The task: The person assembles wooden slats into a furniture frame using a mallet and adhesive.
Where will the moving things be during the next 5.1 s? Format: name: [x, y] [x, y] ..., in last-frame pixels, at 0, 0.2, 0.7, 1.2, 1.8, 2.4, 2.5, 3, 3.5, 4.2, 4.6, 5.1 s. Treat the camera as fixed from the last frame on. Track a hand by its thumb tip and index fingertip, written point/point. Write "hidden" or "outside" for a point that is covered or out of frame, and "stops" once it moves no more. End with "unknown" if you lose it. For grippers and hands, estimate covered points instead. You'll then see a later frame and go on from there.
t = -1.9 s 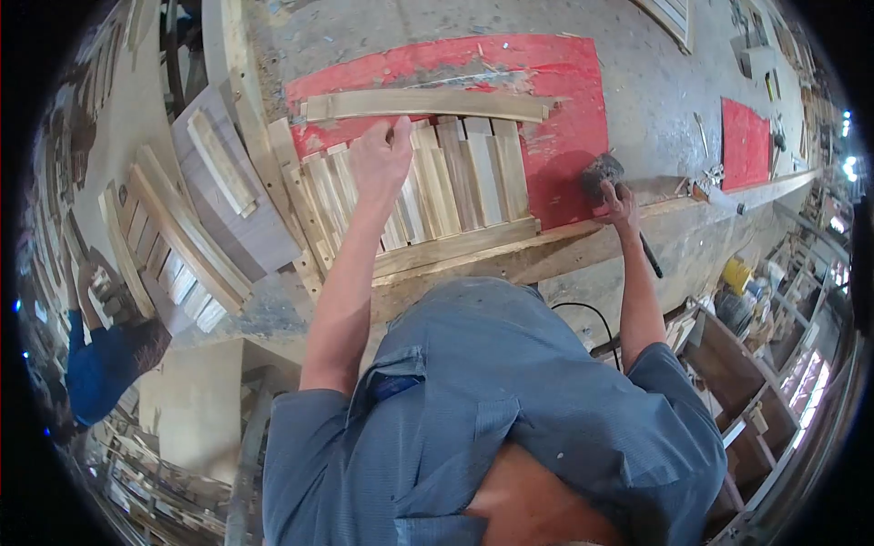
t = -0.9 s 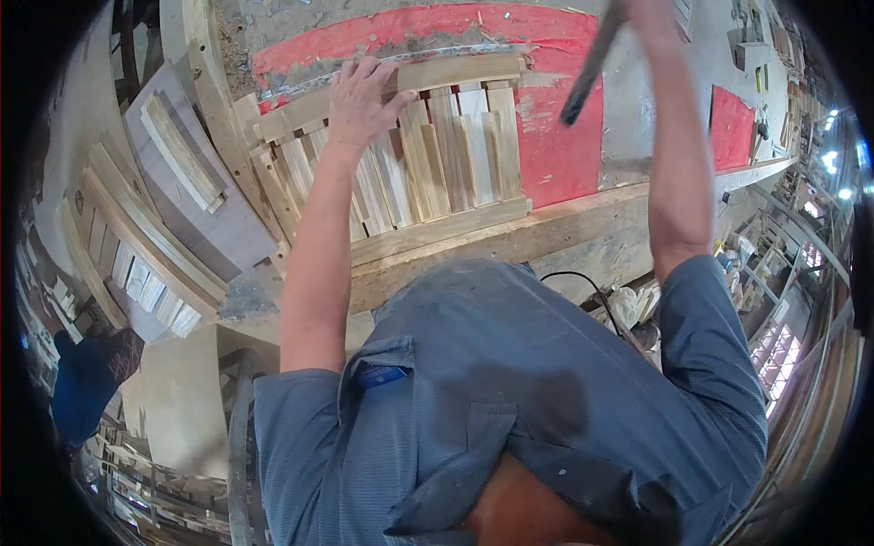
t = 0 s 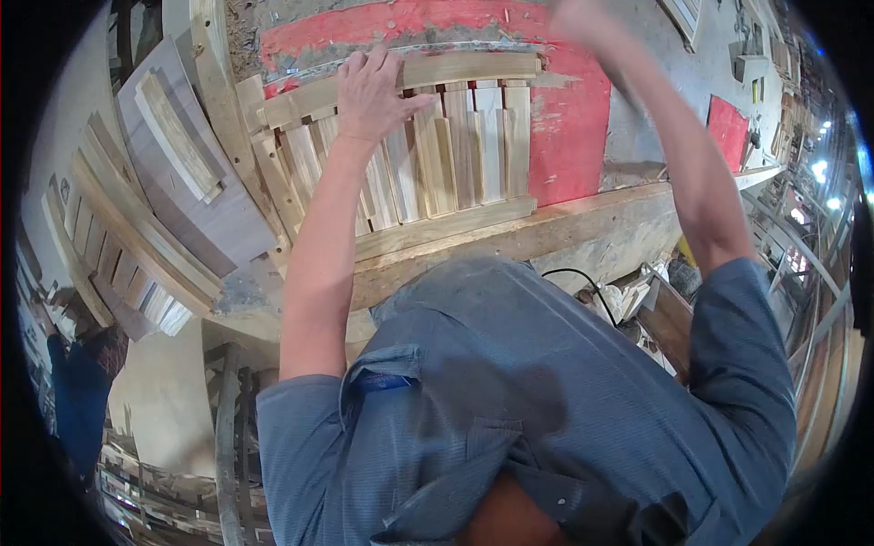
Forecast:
black rubber mallet: [511, 29] [489, 26] [475, 28] [639, 94] [440, 32] outside [420, 19] [696, 171] [827, 369] [637, 153] [616, 143] [636, 135]
curved tan wooden rail: [403, 74] [399, 74] [394, 76] [408, 72] [393, 81] [380, 89] [383, 88] [458, 139] [771, 175] [728, 106] hidden hidden
slatted wooden panel: [410, 161] [410, 161] [410, 161] [410, 161] [410, 161] [410, 161] [410, 161] [430, 181] [629, 82] [582, 45] outside outside
left hand: [433, 102]/[404, 61] [426, 94]/[396, 59] [421, 100]/[394, 63] [419, 99]/[397, 60] [376, 121]/[348, 73] [329, 101]/[333, 88] [330, 101]/[335, 88] [393, 164]/[349, 149] [733, 204]/[721, 178] [709, 102]/[712, 78] [719, 61]/[728, 44] [413, 183]/[358, 183]
right hand: [552, 31]/[550, 18] [542, 41]/[531, 22] [533, 43]/[524, 29] [555, 12]/outside [517, 22]/[508, 11] outside [494, 1]/outside [655, 209]/[657, 211] [805, 363]/[806, 344] [647, 198]/[650, 189] [629, 174]/[632, 164] [529, 171]/[535, 139]

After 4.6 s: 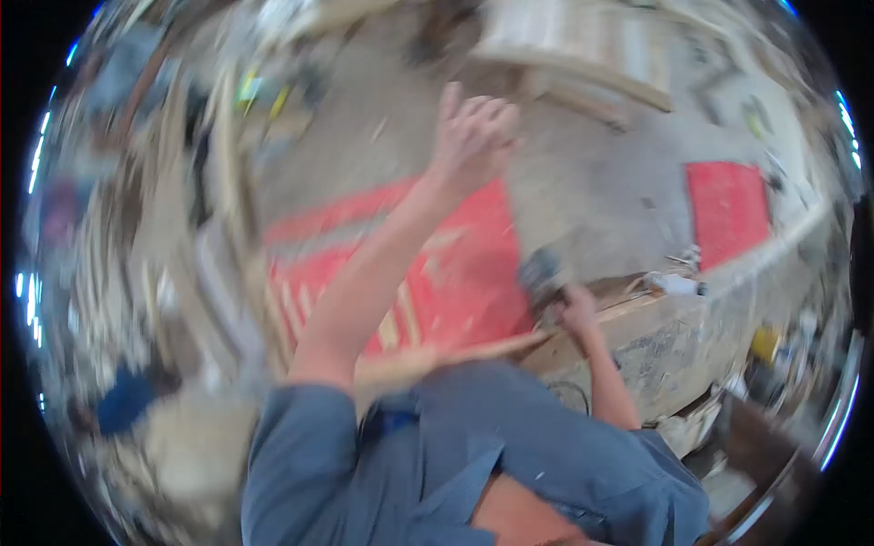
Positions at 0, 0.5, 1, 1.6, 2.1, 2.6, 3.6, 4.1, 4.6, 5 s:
bunch of thin wooden spacer sticks: [348, 314] [355, 318] [327, 337] [336, 328] [263, 361] [391, 299] [375, 312] [310, 310] [341, 336] [328, 281]
slatted wooden panel with pale slats: [192, 331] [192, 331] [196, 333] [188, 338] [235, 317] [379, 299] [381, 309] stops
curved brown wooden rail: [199, 324] [199, 324] [197, 325] [185, 337] [244, 341] [377, 312] [404, 282] stops
left hand: [506, 146]/[502, 119] [341, 330]/[311, 327] [217, 380]/[226, 375] [208, 383]/[207, 376] [247, 410]/[238, 382] [311, 346]/[318, 338] [342, 339]/[343, 329] [285, 299]/[287, 289] [300, 285]/[302, 273] [310, 281]/[312, 272]
right hand: [557, 304]/[561, 292] [412, 320]/[424, 294] [335, 358]/[325, 313] [348, 347]/[345, 329] [275, 370]/[259, 348] [417, 307]/[409, 294] [362, 326]/[367, 316] [322, 335]/[327, 330] [318, 327]/[329, 327] [328, 303]/[336, 299]

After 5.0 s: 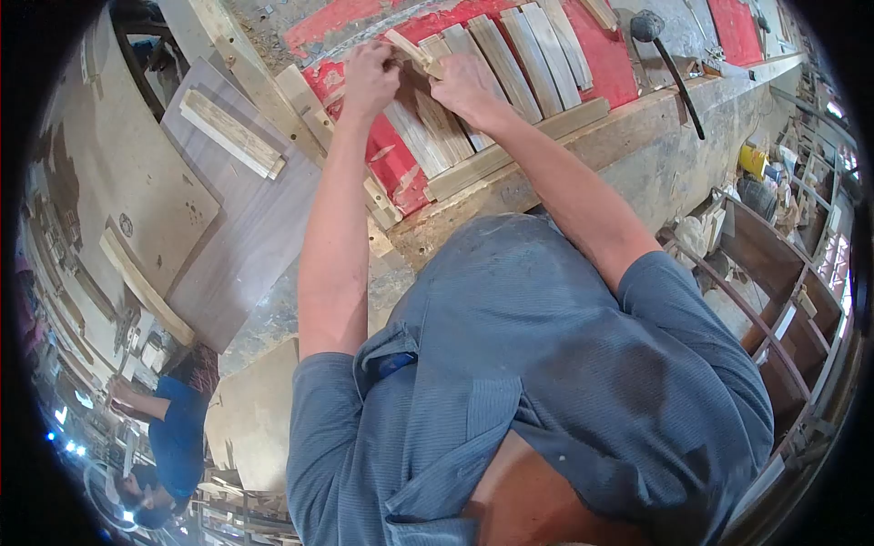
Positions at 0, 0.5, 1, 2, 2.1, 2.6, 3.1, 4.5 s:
bunch of thin wooden spacer sticks: [421, 57] [426, 57] [462, 68] [538, 80] [530, 71] [514, 37] [530, 29] hidden
left hand: [397, 60]/[396, 49] [399, 30]/[405, 21] [419, 37]/[421, 27] [491, 21]/[488, 11] [490, 21]/[488, 10] [491, 19]/[487, 11] [516, 14]/[519, 6] [551, 13]/outside
right hand: [433, 82]/[441, 75] [440, 85]/[447, 77] [468, 82]/[484, 80] [521, 59]/[522, 55] [521, 48]/[521, 42] [515, 50]/[518, 52] [538, 38]/[532, 38] [560, 27]/[571, 24]

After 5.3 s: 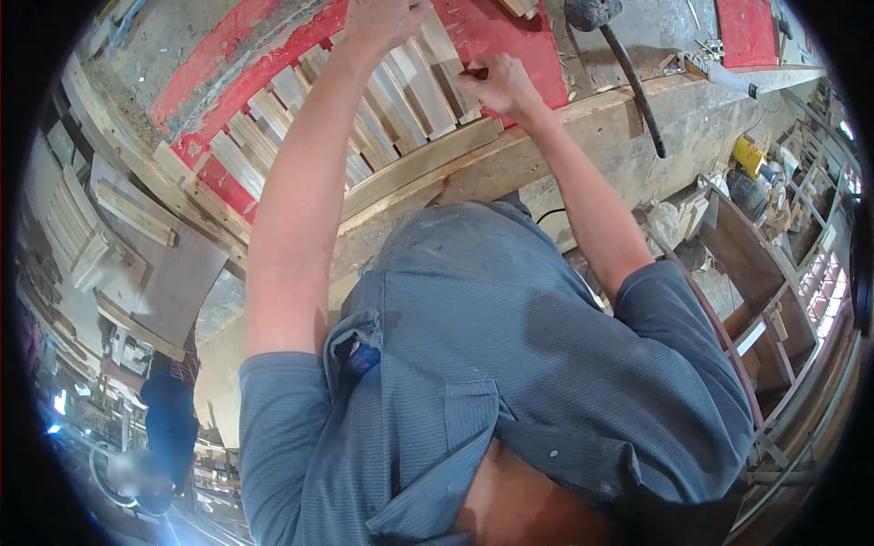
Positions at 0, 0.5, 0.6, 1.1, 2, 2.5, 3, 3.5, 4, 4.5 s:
curved brown wooden rail: [519, 7] [519, 7] [519, 7] [519, 7] [519, 7] outside [259, 58] outside [230, 91] [244, 86]
left hand: [425, 1]/outside outside outside [422, 2]/outside [387, 28]/[379, 8] [412, 45]/outside [327, 37]/[286, 22] [172, 10]/outside [236, 83]/[216, 81] [270, 80]/[238, 69]
right hand: [461, 82]/[474, 79] [470, 79]/[471, 74] [469, 77]/[471, 74] [471, 78]/[469, 74] [449, 82]/[456, 74] [482, 80]/[466, 48] [611, 30]/[632, 20] [463, 18]/outside [294, 63]/[260, 36] [594, 18]/[632, 3]

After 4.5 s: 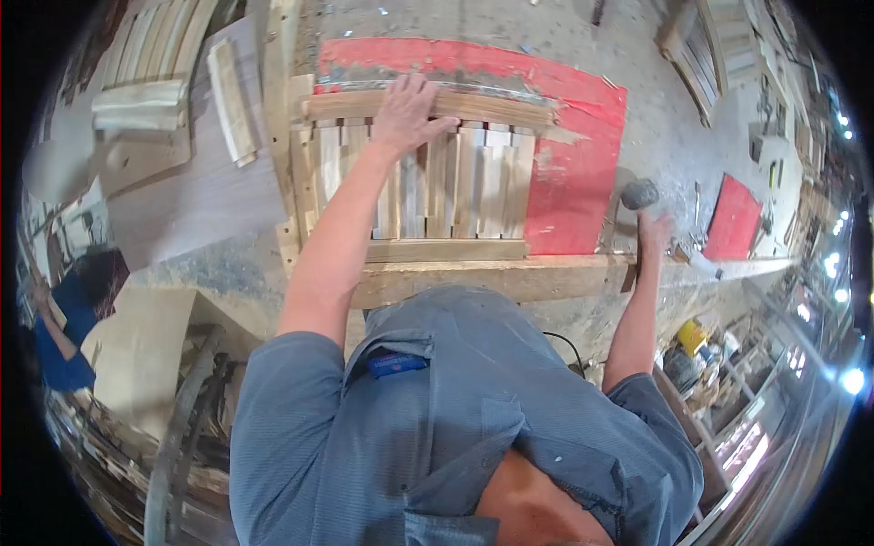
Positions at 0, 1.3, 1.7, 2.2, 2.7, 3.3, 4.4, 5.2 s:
black rubber mallet: [639, 197] [534, 103] [589, 141] [653, 197] [693, 301] [737, 85] [548, 224] [548, 224]
slatted wooden panel with pale slats: [423, 184] [423, 184] [423, 184] [433, 191] [450, 234] [510, 104] [714, 70] [714, 58]
curved brown wooden rail: [430, 105] [418, 110] [418, 110] [449, 113] [489, 204] [546, 39] [693, 79] [692, 64]
left hand: [457, 120]/[437, 89] [411, 98]/[406, 96] [374, 98]/[371, 98] [389, 136]/[368, 113] [359, 332]/[278, 289] [475, 94]/[408, 62] [536, 154]/[529, 106] [180, 159]/[172, 156]
right hand: [641, 203]/[667, 200] [572, 112]/[564, 101] [505, 66]/[504, 57] [619, 229]/[621, 235] [635, 330]/[655, 315] [708, 243]/[711, 229] [715, 117]/[715, 114] [409, 223]/[443, 161]

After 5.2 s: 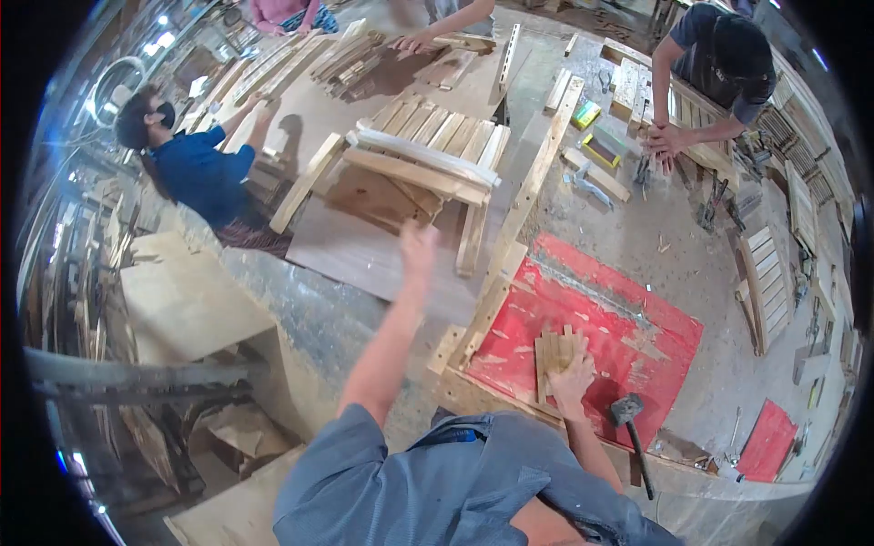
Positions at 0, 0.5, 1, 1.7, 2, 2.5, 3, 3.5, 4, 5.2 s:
bunch of thin wooden spacer sticks: [560, 359] [535, 364] [521, 364] [569, 364] [590, 363] [625, 361] [561, 384] [626, 309] [584, 373] [578, 331]
slatted wooden panel: [430, 147] [430, 141] [455, 183] [553, 292] [583, 324] [583, 359] [574, 352] [555, 360] stops
curved whitish wooden rail: [425, 154] [424, 156] [450, 212] [535, 323] [566, 350] [567, 376] [569, 377] [659, 338] [652, 337] [652, 337]
left hand: [435, 233]/[423, 226] [389, 163]/[383, 164] [397, 230]/[392, 227] [461, 342]/[460, 322] [510, 359]/[511, 347] [527, 390]/[521, 387] [543, 392]/[544, 382] [540, 382]/[537, 376] [526, 318]/[522, 325] [546, 314]/[538, 310]
right hand: [543, 374]/[584, 341] [517, 377]/[558, 349] [519, 387]/[540, 357] [518, 379]/[515, 372] [619, 394]/[631, 383] [627, 383]/[627, 369] [582, 391]/[582, 384] [638, 335]/[643, 323] [578, 364]/[578, 365] [568, 331]/[577, 332]

